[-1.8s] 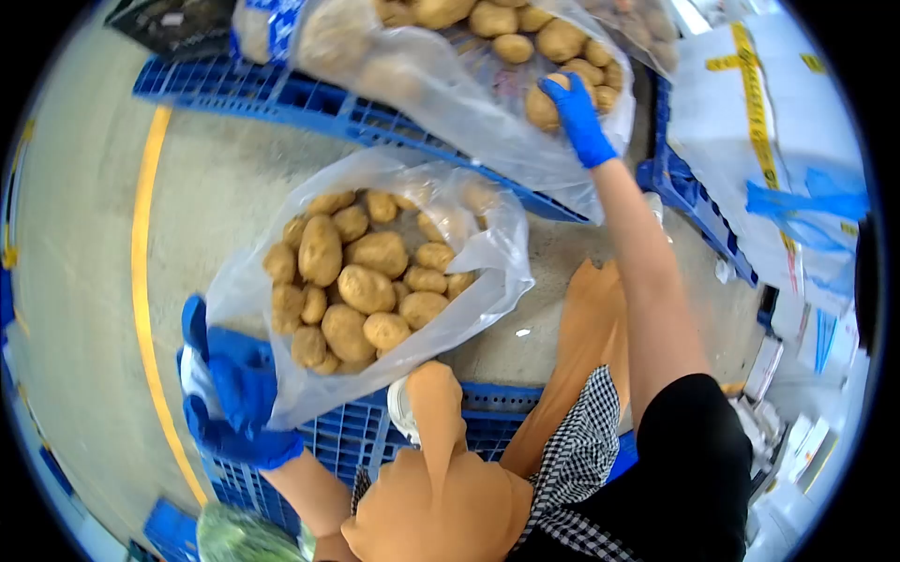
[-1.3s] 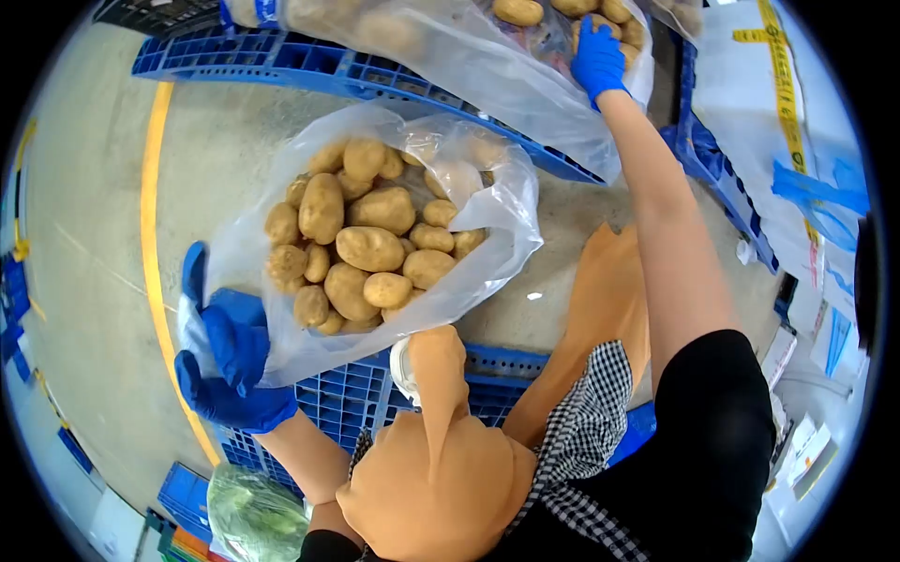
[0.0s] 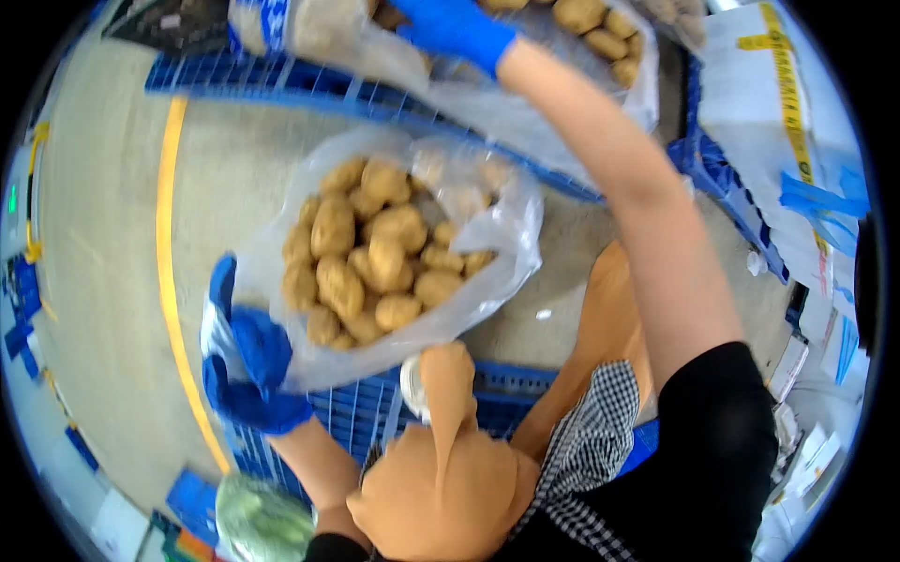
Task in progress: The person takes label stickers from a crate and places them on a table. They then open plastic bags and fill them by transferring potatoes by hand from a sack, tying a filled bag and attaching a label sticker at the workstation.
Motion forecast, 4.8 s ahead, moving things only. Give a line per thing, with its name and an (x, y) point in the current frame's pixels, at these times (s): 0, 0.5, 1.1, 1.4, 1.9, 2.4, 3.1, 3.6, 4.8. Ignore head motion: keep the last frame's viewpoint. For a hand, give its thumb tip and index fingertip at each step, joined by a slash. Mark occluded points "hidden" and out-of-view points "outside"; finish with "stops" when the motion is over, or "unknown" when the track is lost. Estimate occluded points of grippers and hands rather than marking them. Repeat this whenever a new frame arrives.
clear plastic bag of potatoes: (382, 256) (372, 275) (360, 301) (345, 336) (359, 310) (332, 344) (342, 322) (334, 325) (295, 387)
large brown potato: hidden hidden (397, 168) (343, 319) (343, 319) hidden hidden hidden hidden
brown potato: hidden hidden hidden hidden hidden hidden hidden (319, 353) (200, 186)

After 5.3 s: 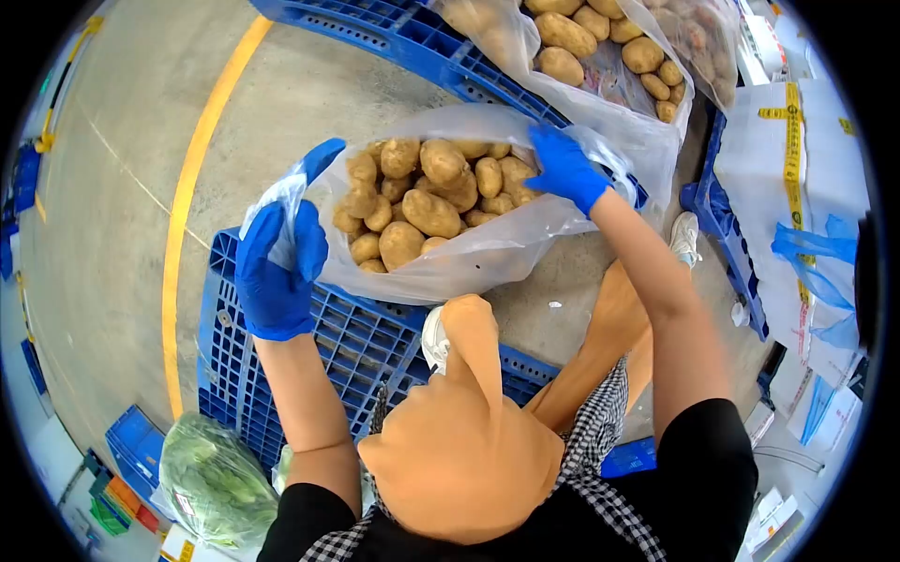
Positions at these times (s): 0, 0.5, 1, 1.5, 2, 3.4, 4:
clear plastic bag of potatoes: (439, 204) (477, 211) (538, 179) (512, 174) (493, 206) (516, 162) (548, 140)
left hand: (273, 205)/(317, 159) (275, 242)/(318, 180) (450, 176)/(449, 118) (339, 164)/(376, 137) (306, 186)/(342, 159) (340, 148)/(382, 151) (333, 99)/(366, 95)
right hand: (523, 172)/(519, 124) (478, 193)/(468, 183) (640, 167)/(616, 161) (655, 117)/(653, 104) (546, 327)/(537, 314) (614, 222)/(618, 199) (644, 95)/(648, 80)

